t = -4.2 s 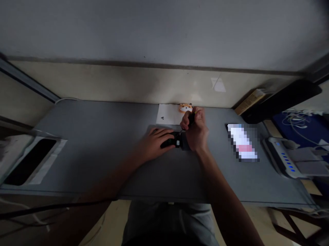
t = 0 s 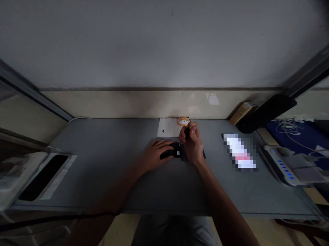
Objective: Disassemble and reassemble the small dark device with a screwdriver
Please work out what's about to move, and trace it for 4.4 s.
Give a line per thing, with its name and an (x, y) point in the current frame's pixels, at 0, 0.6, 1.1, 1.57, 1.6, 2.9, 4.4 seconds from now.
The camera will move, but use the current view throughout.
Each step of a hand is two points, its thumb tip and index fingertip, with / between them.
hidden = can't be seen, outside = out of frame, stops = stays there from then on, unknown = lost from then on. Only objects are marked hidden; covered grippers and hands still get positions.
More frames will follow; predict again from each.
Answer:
right hand: (192, 125)/(188, 130) (195, 124)/(190, 130) (193, 125)/(190, 129) (193, 126)/(185, 134) (192, 126)/(184, 134) (192, 126)/(182, 136) (193, 125)/(185, 134)

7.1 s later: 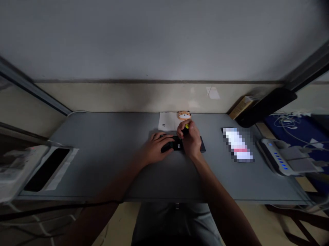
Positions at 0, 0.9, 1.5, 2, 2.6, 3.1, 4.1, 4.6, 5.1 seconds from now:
black and yellow screwdriver: (186, 131) (188, 129) (187, 130) (190, 129) (204, 125) (209, 125) (170, 123) (171, 123) (173, 123)
left hand: (172, 149)/(175, 142) (172, 148)/(174, 142) (171, 147)/(174, 141) (172, 147)/(174, 141) (177, 129)/(177, 130) (171, 123)/(172, 126) (163, 135)/(164, 139) stops
right hand: (193, 121)/(183, 130) (195, 120)/(186, 129) (194, 120)/(185, 130) (199, 117)/(189, 128) (215, 114)/(208, 122) (221, 114)/(214, 121) (175, 108)/(171, 120) (177, 107)/(172, 119) (180, 104)/(174, 119)

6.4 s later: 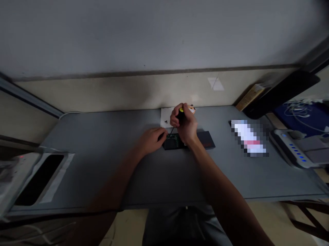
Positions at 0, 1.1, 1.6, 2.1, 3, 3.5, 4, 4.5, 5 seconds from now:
black and yellow screwdriver: (178, 119) (177, 119) (182, 117) (224, 109) (230, 136) (214, 138) (211, 139) (208, 138) (207, 138)
green circuit board: (175, 140) (175, 140) (175, 140) (175, 140) (174, 139) (179, 145) (181, 158) stops
tiny black screw: hidden hidden hidden (176, 124) (185, 123) stops
left hand: (166, 133)/(166, 137) (166, 133)/(166, 138) (168, 134)/(169, 135) (177, 124)/(178, 126) (178, 147)/(181, 131) (183, 156)/(186, 142) (173, 139)/(173, 135) (161, 134)/(164, 137) (160, 134)/(164, 136)
right hand: (184, 97)/(178, 114) (184, 98)/(177, 116) (192, 94)/(182, 113) (243, 91)/(229, 106) (224, 121)/(213, 133) (200, 134)/(198, 136) (199, 135)/(197, 134) (198, 135)/(195, 133) (192, 135)/(193, 133)

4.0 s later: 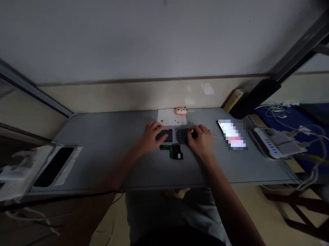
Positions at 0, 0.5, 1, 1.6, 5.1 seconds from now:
left hand: (166, 134)/(167, 131) (157, 131)/(160, 134) stops

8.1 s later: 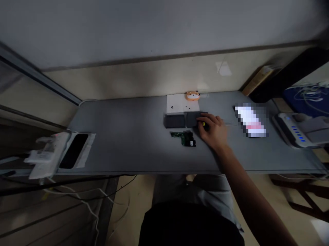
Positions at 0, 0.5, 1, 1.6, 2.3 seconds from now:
black and yellow screwdriver: (211, 126) (212, 125) (212, 125) (206, 139) (192, 121)
green circuit board: (186, 138) (186, 138) (186, 138) (185, 139) (180, 120)
right hand: (199, 123)/(196, 121) (200, 122)/(196, 121) (201, 122)/(197, 121) (192, 140)/(190, 136) (180, 124)/(180, 120)

